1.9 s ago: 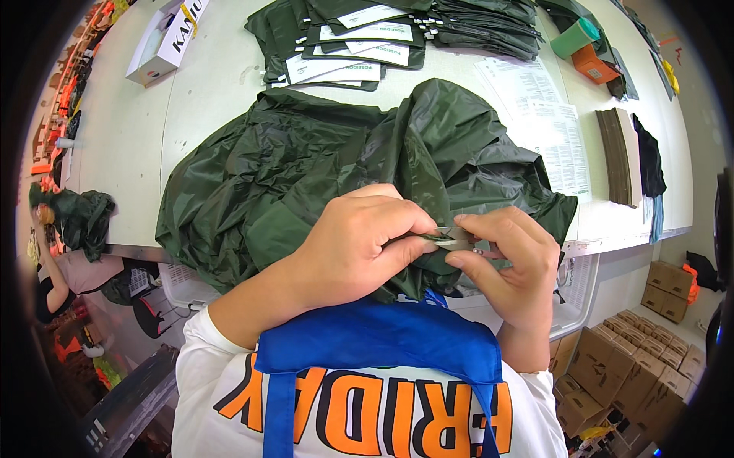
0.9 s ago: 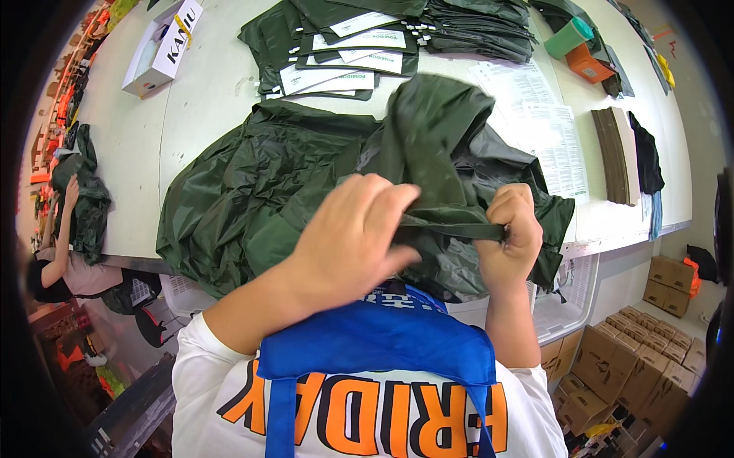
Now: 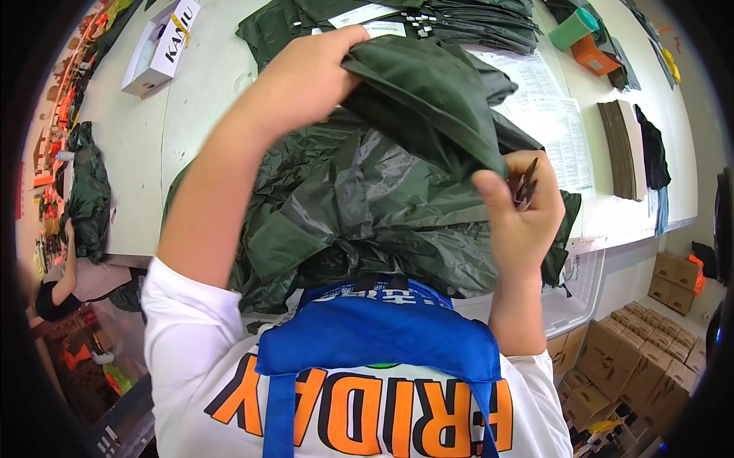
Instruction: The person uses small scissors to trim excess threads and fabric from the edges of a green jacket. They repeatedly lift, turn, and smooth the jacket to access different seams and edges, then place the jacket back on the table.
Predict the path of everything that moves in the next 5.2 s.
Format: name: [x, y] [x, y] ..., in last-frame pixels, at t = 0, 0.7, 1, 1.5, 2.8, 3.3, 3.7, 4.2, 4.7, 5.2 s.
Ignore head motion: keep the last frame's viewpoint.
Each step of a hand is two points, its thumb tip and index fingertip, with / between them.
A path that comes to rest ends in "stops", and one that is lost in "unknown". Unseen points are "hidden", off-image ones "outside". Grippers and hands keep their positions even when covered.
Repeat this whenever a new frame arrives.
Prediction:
dark green rain jacket: [367, 189] [394, 179] [379, 166] [346, 152] [301, 151] [302, 147] [308, 133] [307, 149] [313, 150] [318, 107]
small thread scissors: [525, 185] hidden hidden hidden [503, 205] hidden hidden hidden hidden hidden
left hand: [353, 65]/[372, 51] [349, 214]/[369, 203] [339, 143]/[361, 125] [443, 197]/[447, 206] [396, 188]/[399, 182] [386, 243]/[392, 218] [278, 172]/[273, 146] [294, 237]/[293, 215] [277, 225]/[268, 190] [174, 288]/[157, 264]
right hand: [483, 170]/[504, 180] [492, 285]/[490, 289] [520, 194]/[510, 205] [469, 90]/[454, 85] [492, 221]/[501, 186] [455, 226]/[468, 188] [453, 125]/[436, 70] [446, 125]/[443, 102] [441, 100]/[429, 92] [667, 114]/[687, 99]

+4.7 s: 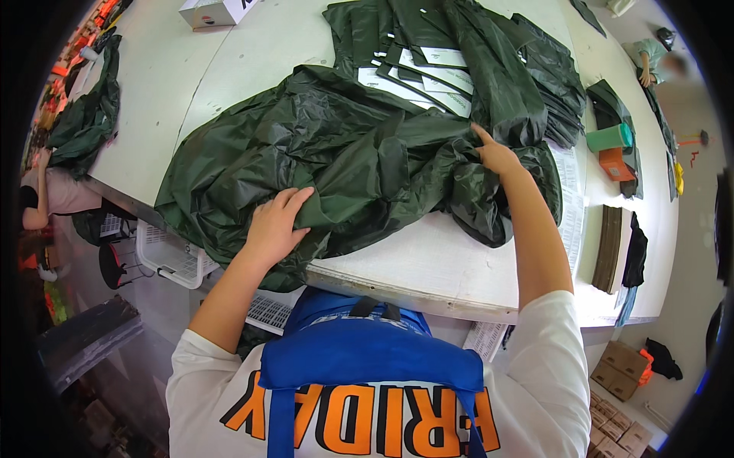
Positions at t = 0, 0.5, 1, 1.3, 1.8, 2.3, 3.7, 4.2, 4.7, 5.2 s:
dark green rain jacket: [361, 166] [572, 277] [594, 453] [566, 455] [645, 339] [656, 283] hidden hidden hidden hidden
dark green rain jacket: hidden hidden hidden hidden hidden hidden [314, 363] [263, 380] [298, 360] [234, 297]
left hand: [303, 226]/[309, 189] [232, 282]/[226, 250] outside [533, 404]/[548, 404] [596, 329]/[598, 323] [591, 311]/[591, 303] [314, 363]/[309, 369] [296, 426]/[298, 410] [271, 349]/[277, 327] [129, 258]/[96, 222]
right hand: [484, 164]/[475, 152] [663, 252]/[681, 247] unknown

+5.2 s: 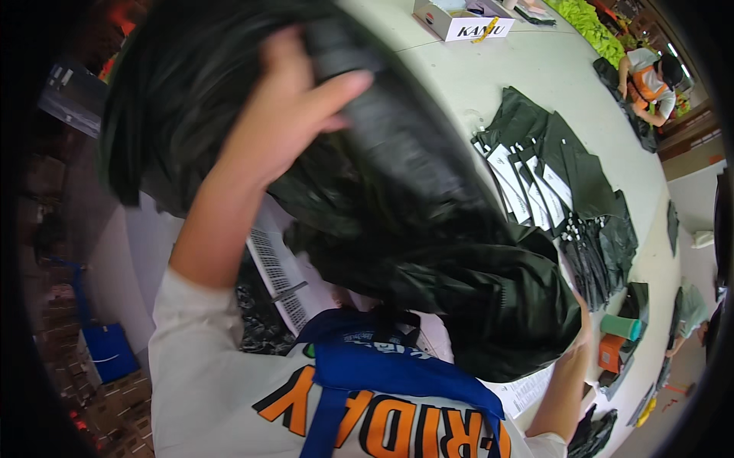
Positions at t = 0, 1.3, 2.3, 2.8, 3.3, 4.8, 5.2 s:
dark green rain jacket: [356, 183] [431, 171] [498, 187] [512, 197] [494, 203] [506, 210] [505, 221]
left hand: [354, 82]/[319, 43] [428, 122]/[430, 105] [451, 221]/[451, 182] [519, 162]/[524, 157] [373, 319]/[376, 322] [412, 300]/[425, 300] [399, 257]/[433, 274]
right hand: [555, 292]/[542, 276] [460, 339]/[477, 333] [538, 202]/[569, 202] [594, 308]/[590, 306] [554, 261]/[577, 234] [545, 331]/[555, 328] [441, 348]/[462, 335]

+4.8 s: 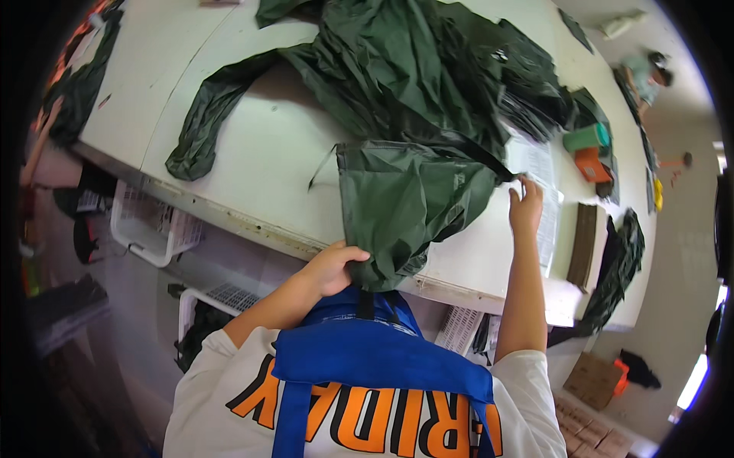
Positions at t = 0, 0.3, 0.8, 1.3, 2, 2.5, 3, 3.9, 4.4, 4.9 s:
dark green rain jacket: [390, 103] [389, 115] [412, 157] [402, 135] [406, 129] [402, 126] [405, 132] [410, 146] [409, 144] [401, 147]
small thread scissors: hidden [443, 280] [448, 280] [430, 302] [513, 234] stops
left hand: [365, 253]/[378, 242] [315, 229]/[359, 218] [410, 284]/[412, 248] [407, 286]/[399, 252] [389, 287]/[397, 270] [370, 316]/[366, 309] [343, 249]/[327, 222] [357, 231]/[338, 230] [379, 274]/[388, 256] [374, 287]/[368, 252]
right hand: [514, 187]/[523, 178] [425, 280]/[434, 254] [427, 289]/[437, 279] [422, 308]/[422, 300] [473, 265]/[487, 245] [492, 283]/[487, 271] [441, 308]/[430, 292] [422, 304]/[420, 293] [479, 275]/[476, 262] [401, 287]/[408, 263]

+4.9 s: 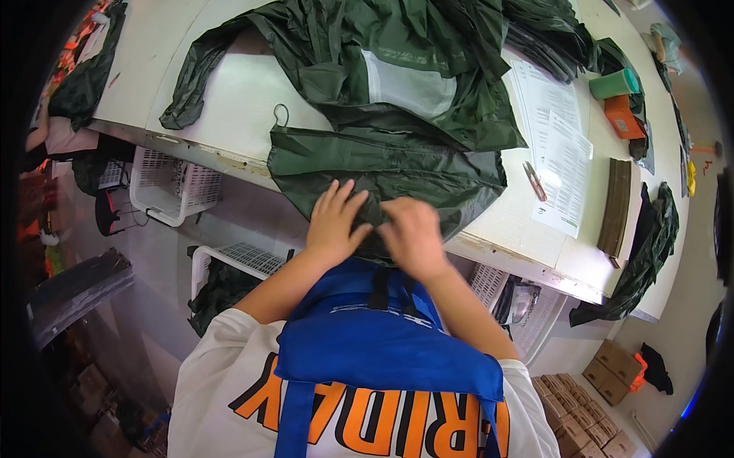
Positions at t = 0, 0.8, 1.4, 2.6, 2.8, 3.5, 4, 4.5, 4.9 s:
dark green rain jacket: [390, 71] [391, 70] [390, 68] [385, 51] [381, 43] [378, 34] [380, 33] [376, 30] [377, 23]
left hand: [365, 230]/[357, 187] [395, 200]/[395, 187] [374, 213]/[386, 192] [375, 215]/[386, 196] [383, 184]/[380, 176] [395, 160]/[394, 151] [398, 145]/[397, 141] [378, 136]/[385, 121] [380, 127]/[385, 112]
right hand: [392, 229]/[400, 199] [462, 227]/[487, 212] [407, 220]/[395, 206] [421, 192]/[435, 177] [410, 209]/[406, 186] [431, 151]/[428, 139] [422, 162]/[425, 153] [432, 142]/[437, 130] [445, 128]/[448, 118]

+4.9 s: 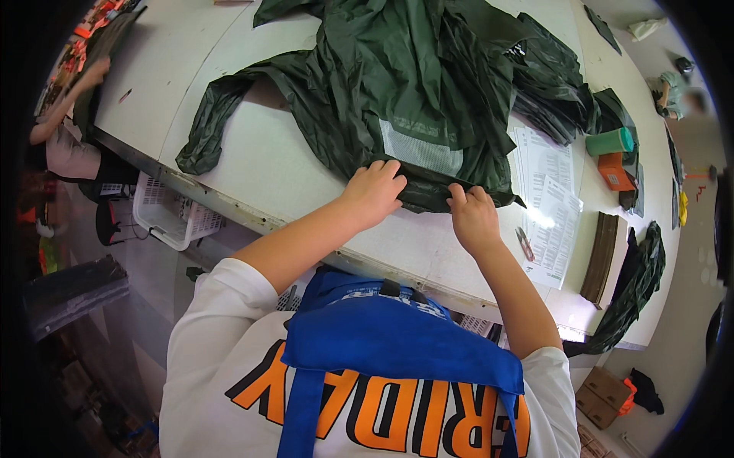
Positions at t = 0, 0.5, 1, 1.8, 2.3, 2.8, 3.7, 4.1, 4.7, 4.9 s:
dark green rain jacket: [396, 94] [387, 103] [385, 108] [386, 112] [389, 113] stops
left hand: [392, 199]/[397, 186] [369, 207]/[371, 197] [428, 226]/[431, 220] [434, 232]/[429, 232] [424, 227]/[420, 226] [418, 225]/[414, 224] [420, 224]/[416, 224] [419, 223]/[413, 225] [423, 228]/[417, 229] [425, 228]/[419, 228]
right hand: [450, 203]/[454, 194] [429, 224]/[433, 210] [456, 230]/[460, 210] [445, 234]/[450, 227] [442, 235]/[449, 232] [434, 236]/[442, 232] [435, 230]/[439, 223] [431, 229]/[434, 222] [435, 226]/[441, 223] [433, 235]/[439, 229]

